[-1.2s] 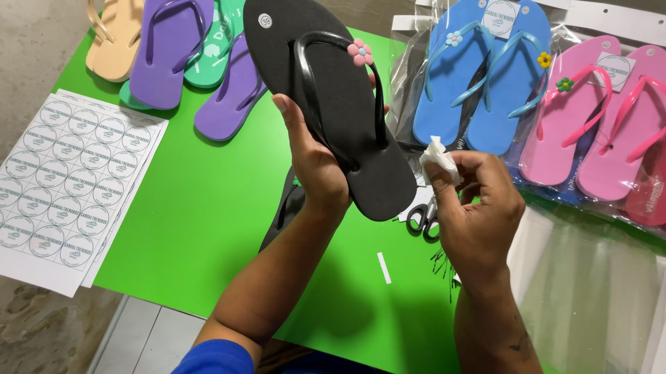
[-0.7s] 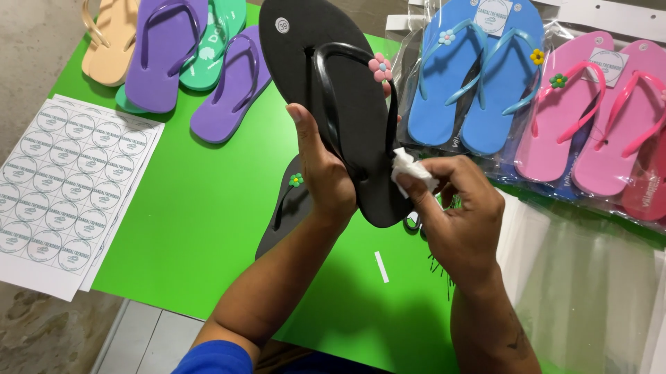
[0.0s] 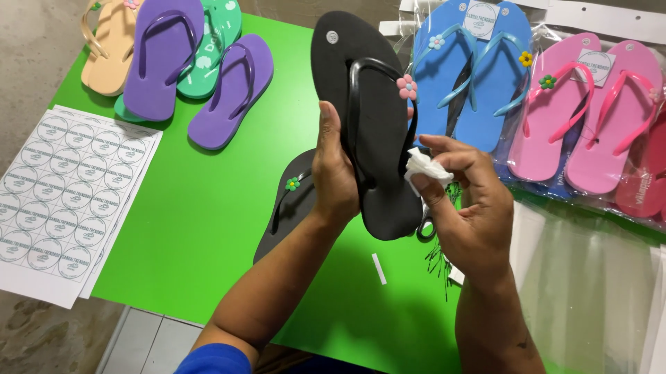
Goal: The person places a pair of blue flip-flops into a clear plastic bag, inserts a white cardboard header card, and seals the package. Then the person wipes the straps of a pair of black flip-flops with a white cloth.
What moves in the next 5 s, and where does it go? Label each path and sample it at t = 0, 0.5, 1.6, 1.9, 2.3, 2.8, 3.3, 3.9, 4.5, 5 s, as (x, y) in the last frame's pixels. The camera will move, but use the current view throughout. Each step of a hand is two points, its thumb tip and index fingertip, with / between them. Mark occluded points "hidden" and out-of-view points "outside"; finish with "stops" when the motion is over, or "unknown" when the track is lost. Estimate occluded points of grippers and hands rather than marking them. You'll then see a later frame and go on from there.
black flip-flop with pink flower: (368, 125) (368, 119) (419, 160) (432, 170) (440, 179) (419, 166) (429, 175) (447, 206) (442, 205) (422, 181)
crumpled white cloth: (427, 168) (380, 218) (500, 141) (454, 168) (512, 141) (455, 158) (470, 152) (553, 139) (521, 139) (487, 146)
left hand: (327, 104)/(381, 90) (405, 142)/(372, 94) (409, 186)/(406, 134) (420, 194)/(427, 148) (428, 206)/(439, 137) (409, 187)/(412, 140) (422, 194)/(427, 164) (459, 191)/(471, 157) (448, 170)/(467, 158) (402, 128)/(433, 134)
right hand: (417, 176)/(431, 171) (383, 221)/(389, 216) (486, 138)/(508, 151) (445, 163)/(460, 167) (505, 136)/(529, 151) (451, 161)/(469, 167) (464, 150)/(484, 159) (539, 144)/(564, 152) (514, 143)/(539, 154) (477, 158)/(497, 157)

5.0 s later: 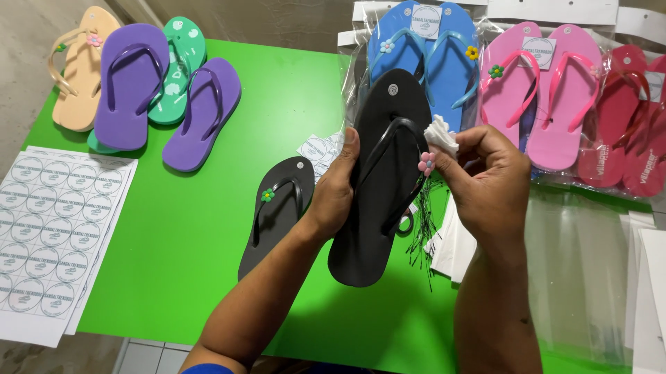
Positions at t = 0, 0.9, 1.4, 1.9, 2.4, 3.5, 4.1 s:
black flip-flop with pink flower: (381, 177) (294, 150) (387, 253) (377, 271) (358, 268) (343, 261) (348, 262)
black flip-flop with green flower: (275, 220) (275, 220) (275, 220) (279, 224) (292, 260) (294, 263) (297, 264)
crumpled white cloth: (441, 137) (481, 173) (446, 191) (413, 209) stops
left hand: (351, 129)/(387, 131) (260, 127)/(278, 100) (385, 235)/(390, 219) (268, 221)/(248, 196) (279, 260)/(270, 240) (302, 276)/(275, 243) (289, 269)/(251, 240)
right hand: (429, 149)/(446, 146) (489, 184)/(488, 177) (420, 279)/(419, 245) (400, 289)/(404, 274) (381, 275)/(392, 258) (361, 267)/(370, 246) (405, 281)/(408, 270)

